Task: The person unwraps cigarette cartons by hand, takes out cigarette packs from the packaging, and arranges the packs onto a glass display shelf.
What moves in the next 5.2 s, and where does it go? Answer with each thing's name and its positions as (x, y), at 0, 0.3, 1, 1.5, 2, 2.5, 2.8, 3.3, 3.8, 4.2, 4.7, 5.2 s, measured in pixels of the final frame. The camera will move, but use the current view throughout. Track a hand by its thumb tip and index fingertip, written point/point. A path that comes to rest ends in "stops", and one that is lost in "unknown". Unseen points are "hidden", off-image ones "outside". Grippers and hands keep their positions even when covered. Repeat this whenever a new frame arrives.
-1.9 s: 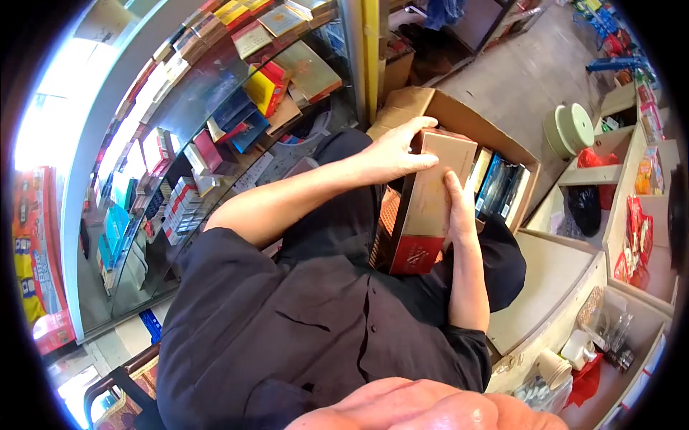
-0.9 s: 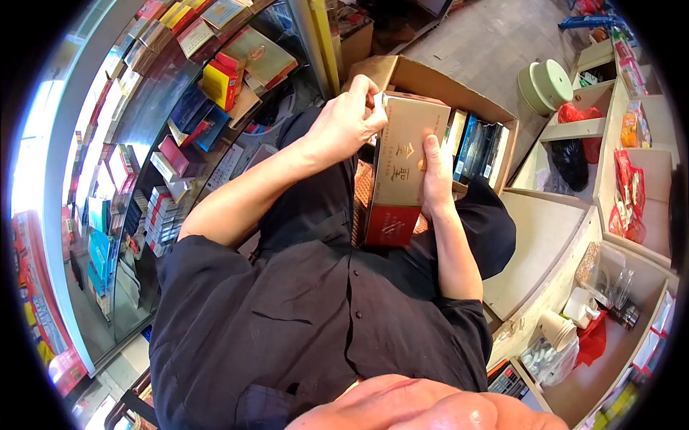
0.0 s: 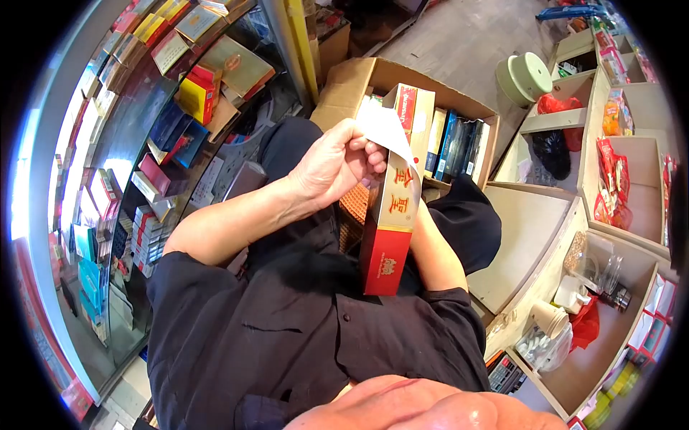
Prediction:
gold and red cigarette carton: (397, 191) (404, 176) (398, 168) (383, 179) (392, 180) (383, 176) (377, 180) (381, 190) (353, 219) (356, 218) (363, 218) (361, 214)
left hand: (361, 121)/(348, 146) (365, 123)/(350, 145) (382, 129)/(372, 120) (376, 139)/(367, 138) (399, 198)/(387, 188) (372, 121)/(368, 110) (375, 133)/(368, 120) (373, 121)/(371, 124) (319, 161)/(324, 155) (316, 153)/(322, 148) (326, 155)/(330, 143) (351, 181)/(341, 162)
right hand: (420, 139)/(367, 141) (455, 132)/(403, 117) (427, 146)/(415, 119) (410, 144)/(396, 139) (431, 133)/(397, 125) (417, 141)/(392, 134) (414, 152)/(398, 142) (422, 159)/(389, 142) (392, 197)/(350, 171) (402, 183)/(340, 167) (412, 178)/(346, 167) (405, 153)/(390, 135)

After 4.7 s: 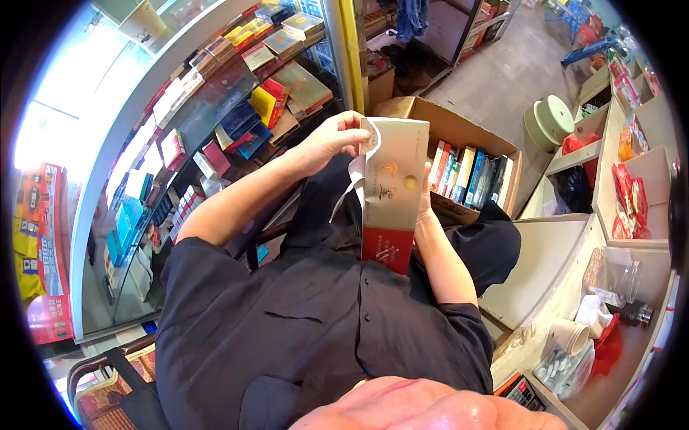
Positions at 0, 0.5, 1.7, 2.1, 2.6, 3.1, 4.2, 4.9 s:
gold and red cigarette carton: (392, 193) (390, 196) (396, 197) (398, 193) (398, 195) (400, 194) (401, 195) (408, 192)
gold and red cigarette pack: hidden hidden (221, 79) (228, 69) (237, 69) (238, 75) stops
left hand: (368, 134)/(371, 132) (385, 164)/(379, 151) (202, 71)/(213, 72) (214, 57)/(223, 58) (236, 84)/(237, 45) (268, 68)/(257, 29) (305, 61)/(302, 25) (401, 165)/(405, 141)
right hand: (431, 165)/(382, 156) (426, 148)/(417, 138) (441, 150)/(427, 147) (440, 150)/(428, 147) (439, 150)/(427, 145) (439, 149)/(427, 146) (439, 151)/(420, 145) (440, 153)/(421, 145)

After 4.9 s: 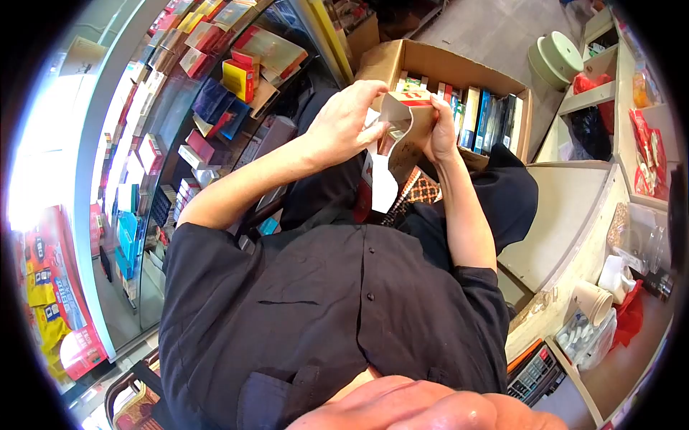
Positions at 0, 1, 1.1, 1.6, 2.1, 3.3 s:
gold and red cigarette carton: (401, 148) (385, 143) (383, 142) (384, 146) (384, 144) (374, 165)
left hand: (387, 119)/(386, 90) (373, 121)/(364, 126) (372, 111)/(362, 100) (383, 147)/(391, 119) (380, 139)/(386, 119) (343, 145)/(349, 134)
right hand: (434, 98)/(410, 91) (397, 126)/(411, 87) (392, 123)/(407, 89) (398, 123)/(407, 87) (390, 119)/(404, 88) (382, 126)/(371, 128)

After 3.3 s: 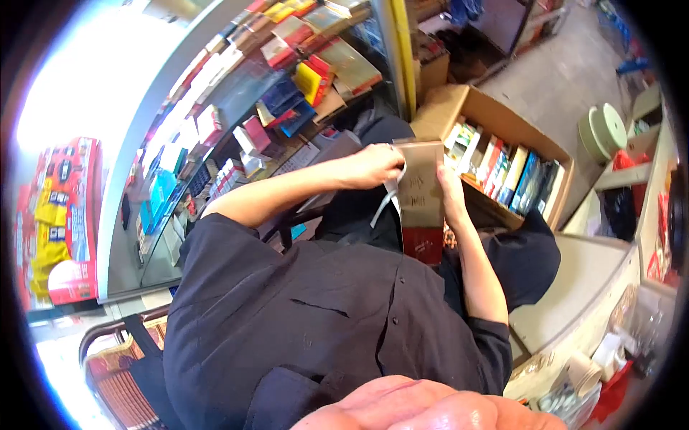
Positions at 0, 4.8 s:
left hand: (400, 175)/(408, 166) (256, 25)/(262, 33)

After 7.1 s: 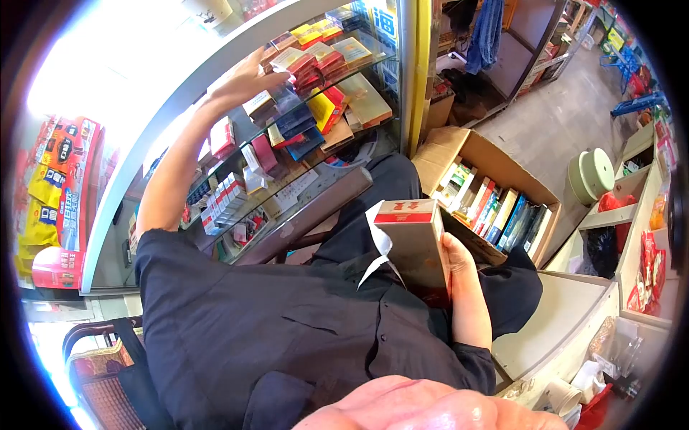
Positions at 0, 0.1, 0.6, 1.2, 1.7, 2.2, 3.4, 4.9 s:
gold and red cigarette pack: (304, 78) (304, 78) (304, 78) (304, 78) (304, 78) (304, 78) (371, 50) (378, 48)
gold and red cigarette pack: (293, 62) (293, 62) (293, 62) (293, 62) (293, 62) (293, 62) (364, 35) (372, 34)
pale blue and gold cigarette pack: (351, 52) (351, 52) (366, 44) (239, 80) (250, 94) (262, 110) stops
left hand: (289, 79)/(267, 39) (326, 60)/(306, 23) (367, 62)/(360, 31) (239, 116)/(231, 71) (249, 127)/(244, 75) (299, 88)/(284, 38) (362, 59)/(347, 14) (379, 52)/(366, 15)

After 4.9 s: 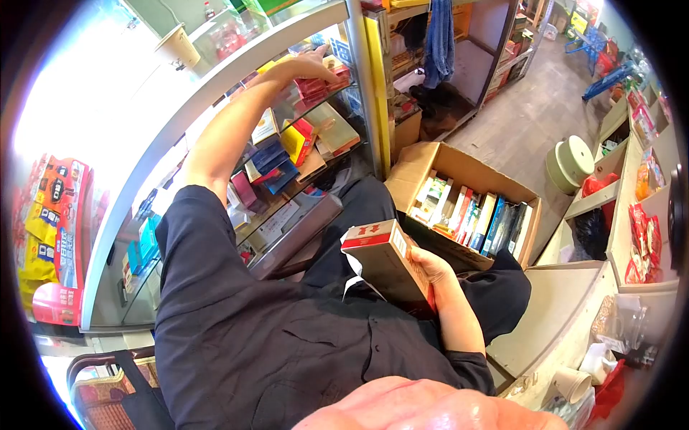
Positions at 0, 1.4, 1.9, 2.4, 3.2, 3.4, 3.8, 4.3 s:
gold and red cigarette carton: (392, 267) (388, 265) (390, 265) (440, 249) (433, 254) (423, 258) (406, 251) (413, 252)
gold and red cigarette pack: (337, 77) (320, 86) (320, 86) hidden hidden hidden hidden hidden
gold and red cigarette pack: (329, 64) (313, 72) (313, 72) hidden hidden hidden hidden hidden
left hand: (337, 82)/(324, 46) (317, 99)/(285, 56) (326, 93)/(282, 54) (331, 90)/(303, 55) (417, 262)/(435, 218) (406, 263)/(410, 233) (401, 249)/(405, 241) (402, 258)/(406, 258)
right hand: (413, 254)/(385, 243) (411, 253)/(386, 238) (414, 253)/(386, 243) (463, 226)/(436, 211) (449, 227)/(423, 222) (441, 227)/(416, 224) (440, 217)/(442, 232) (439, 244)/(449, 251)

